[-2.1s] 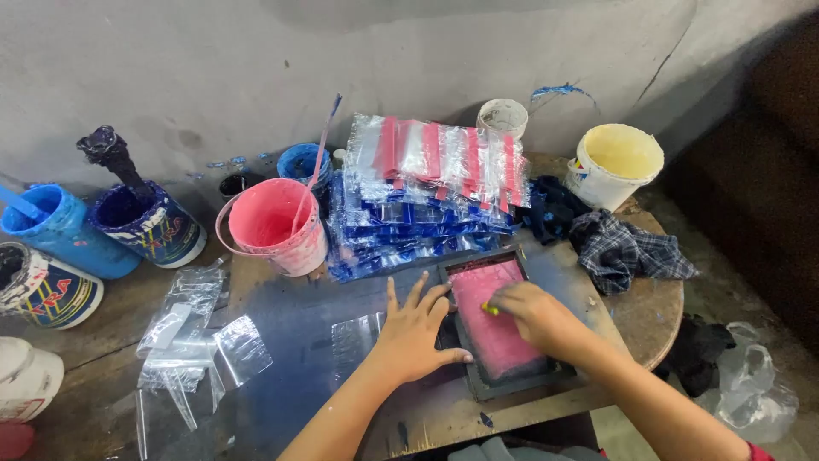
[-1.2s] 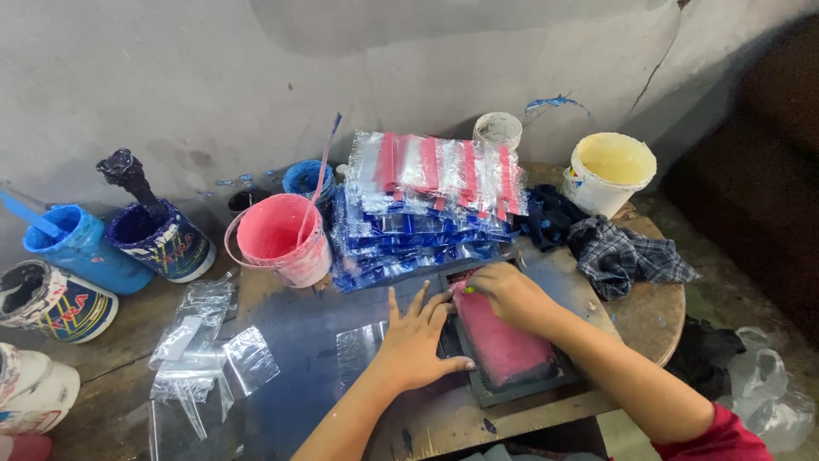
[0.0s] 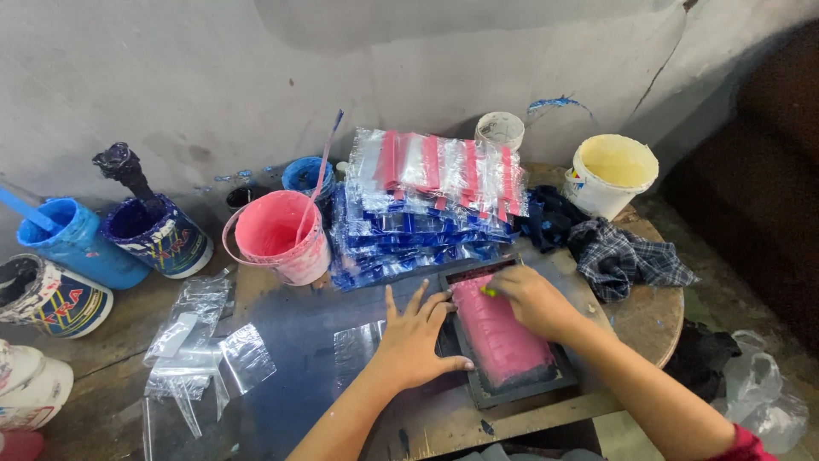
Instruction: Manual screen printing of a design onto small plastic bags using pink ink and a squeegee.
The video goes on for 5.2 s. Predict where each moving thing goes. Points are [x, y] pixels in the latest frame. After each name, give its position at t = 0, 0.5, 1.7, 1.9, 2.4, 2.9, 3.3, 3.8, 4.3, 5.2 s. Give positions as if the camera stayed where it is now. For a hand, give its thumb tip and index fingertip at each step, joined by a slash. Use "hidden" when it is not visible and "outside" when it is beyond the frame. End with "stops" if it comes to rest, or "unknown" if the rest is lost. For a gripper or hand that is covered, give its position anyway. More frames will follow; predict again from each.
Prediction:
small yellow squeegee: [489, 292] [516, 372] [509, 367] [497, 300] [505, 325] [504, 335] [479, 305] [512, 353] [479, 264] [489, 251]
left hand: [475, 365]/[452, 305] [474, 366]/[451, 308] [469, 361]/[450, 316] [473, 367]/[449, 312] [472, 365]/[453, 307] [472, 366]/[453, 307] [472, 365]/[451, 302] [473, 366]/[454, 306] [444, 321]/[425, 292] [431, 337]/[434, 318]
right hand: [512, 293]/[486, 288] [547, 374]/[513, 368] [533, 364]/[505, 371] [522, 301]/[499, 304] [531, 329]/[500, 327] [528, 333]/[501, 337] [508, 310]/[481, 309] [546, 361]/[513, 364] [482, 258]/[474, 259] [524, 272]/[515, 257]

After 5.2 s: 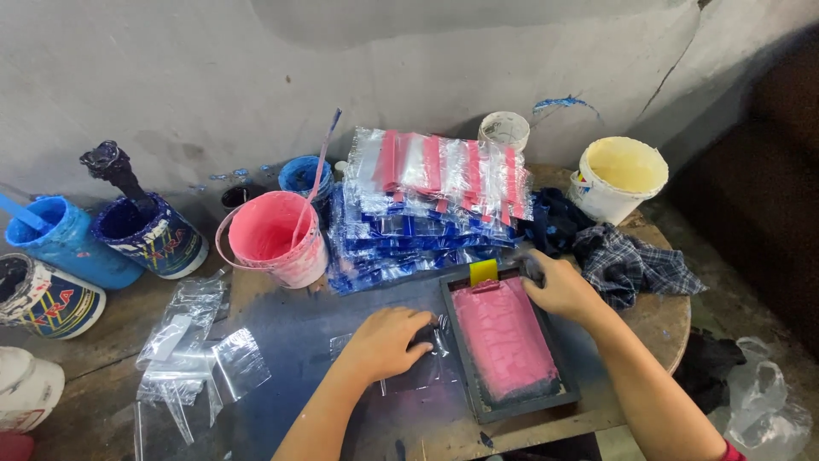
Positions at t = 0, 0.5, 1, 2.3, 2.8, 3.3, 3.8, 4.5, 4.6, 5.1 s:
black-framed printing screen with pink ink: [507, 341] [506, 339] [510, 335] [519, 327] [504, 336] [475, 356] [467, 357] [443, 351] stops
left hand: [428, 346]/[432, 325] [429, 346]/[432, 323] [429, 347]/[435, 324] [430, 344]/[432, 326] [427, 345]/[430, 321] [421, 307]/[407, 333] [416, 318]/[399, 344] [396, 317]/[373, 341] stops
right hand: [525, 280]/[515, 263] [522, 277]/[524, 278] [527, 274]/[521, 269] [532, 266]/[528, 249] [523, 272]/[519, 255] [499, 289]/[496, 275] [491, 286]/[484, 270] [503, 305]/[492, 269] [505, 308]/[494, 272] [494, 307]/[496, 267]

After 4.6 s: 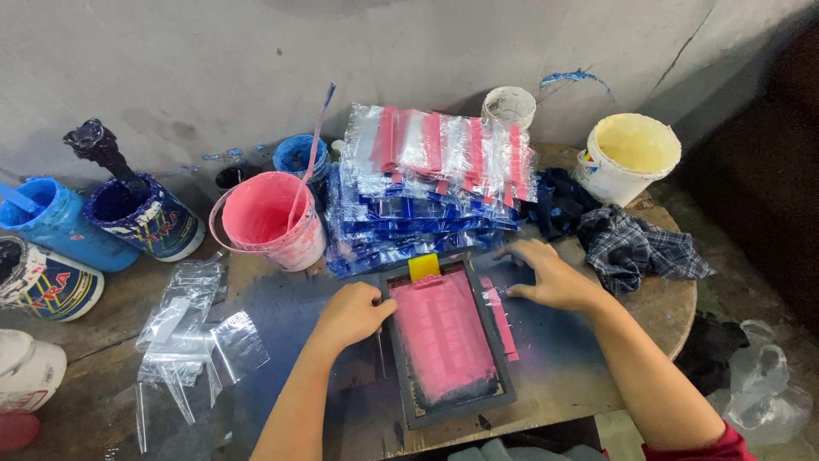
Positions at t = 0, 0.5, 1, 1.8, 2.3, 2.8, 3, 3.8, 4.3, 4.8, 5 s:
small yellow squeegee: [424, 268] [424, 268] [424, 268] [424, 268] [424, 268] [424, 268] [424, 268] [403, 266] [412, 299] [420, 346] [424, 281]
left hand: [397, 301]/[376, 326] [399, 299]/[378, 328] [409, 294]/[388, 322] [411, 289]/[389, 317] [407, 293]/[389, 320] [407, 288]/[384, 312] [407, 310]/[388, 275] [419, 357]/[401, 285] [422, 370]/[404, 290] [418, 369]/[404, 283] [418, 369]/[404, 283]
right hand: [508, 293]/[496, 257] [496, 291]/[499, 251] [494, 280]/[495, 253] [493, 272]/[481, 252] [488, 272]/[483, 257] [491, 268]/[487, 251] [504, 256]/[497, 243] [443, 263]/[432, 253] [457, 311]/[448, 302] [471, 361]/[456, 348] [468, 288]/[460, 277]

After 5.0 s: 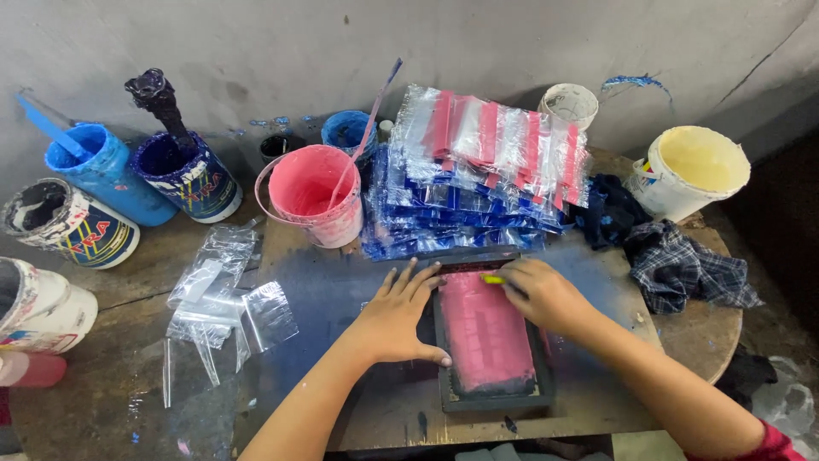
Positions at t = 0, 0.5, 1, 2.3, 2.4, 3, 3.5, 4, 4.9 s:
small yellow squeegee: [493, 279] [492, 360] [478, 282] [464, 311] [469, 338] [486, 279] [497, 374] [494, 267] [497, 319]
left hand: [451, 364]/[442, 276] [451, 364]/[440, 277] [452, 367]/[431, 296] [452, 361]/[430, 293] [452, 362]/[432, 282] [452, 361]/[434, 289] [452, 362]/[434, 292] [456, 368]/[441, 289] [451, 383]/[436, 293]
right hand: [505, 289]/[497, 277] [529, 371]/[488, 353] [491, 286]/[480, 279] [488, 311]/[463, 306] [492, 343]/[463, 335] [505, 281]/[486, 276] [533, 385]/[497, 364] [511, 269]/[498, 262] [515, 326]/[499, 316]

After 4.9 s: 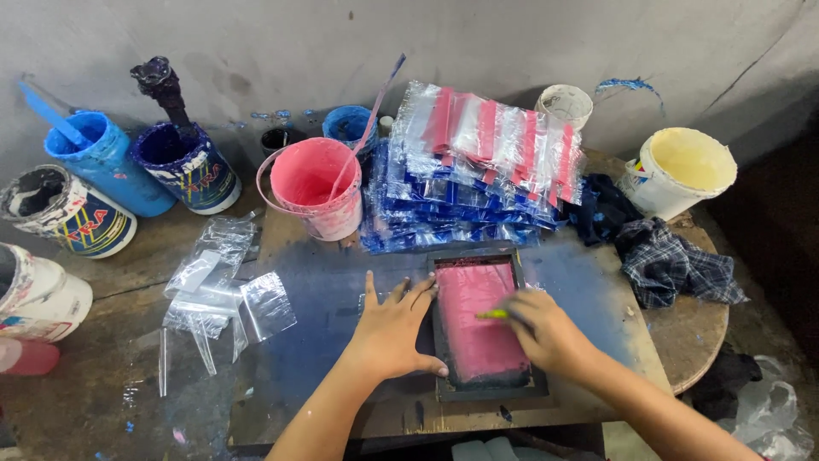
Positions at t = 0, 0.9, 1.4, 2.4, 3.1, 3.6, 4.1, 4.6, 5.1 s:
small yellow squeegee: [494, 314] [488, 279] [489, 358] [487, 370] [462, 306] [479, 349] [477, 293] [491, 364] [489, 296]
right hand: [512, 320]/[496, 311] [500, 283]/[492, 277] [513, 367]/[488, 355] [519, 377]/[484, 362] [489, 312]/[460, 303] [511, 350]/[479, 346] [496, 299]/[479, 291] [513, 363]/[493, 355] [506, 301]/[491, 294]

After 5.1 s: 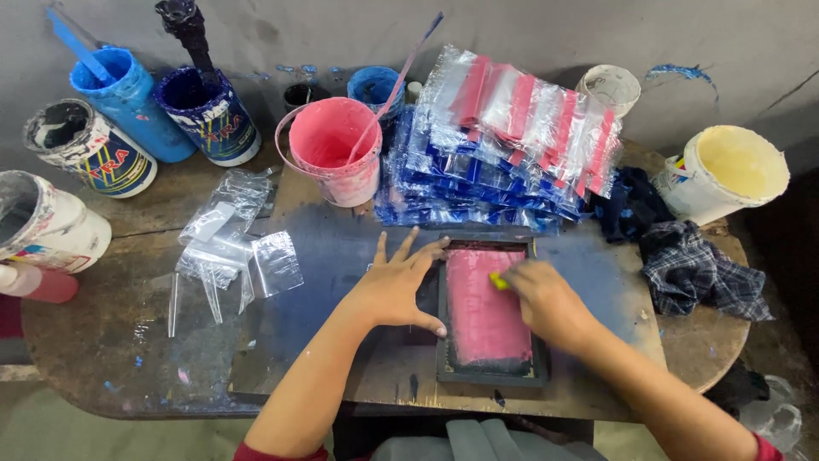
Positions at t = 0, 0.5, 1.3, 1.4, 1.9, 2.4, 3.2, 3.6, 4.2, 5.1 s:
small yellow squeegee: [499, 280] [501, 339] [496, 358] [498, 349] [475, 259] [490, 356] [509, 327] [509, 326] [489, 340] [495, 353]
left hand: [454, 340]/[441, 258] [447, 339]/[446, 242] [447, 339]/[447, 243] [446, 340]/[447, 243] [457, 330]/[443, 253] [457, 330]/[443, 256] [453, 329]/[447, 242] [454, 331]/[448, 244] [456, 329]/[445, 259] [453, 330]/[449, 244]
right hand: [516, 287]/[501, 279] [529, 343]/[503, 341] [533, 371]/[500, 350] [524, 353]/[498, 344] [495, 262]/[479, 254] [512, 354]/[489, 351] [535, 336]/[512, 318] [527, 336]/[505, 325] [506, 356]/[490, 345] [528, 365]/[495, 346]

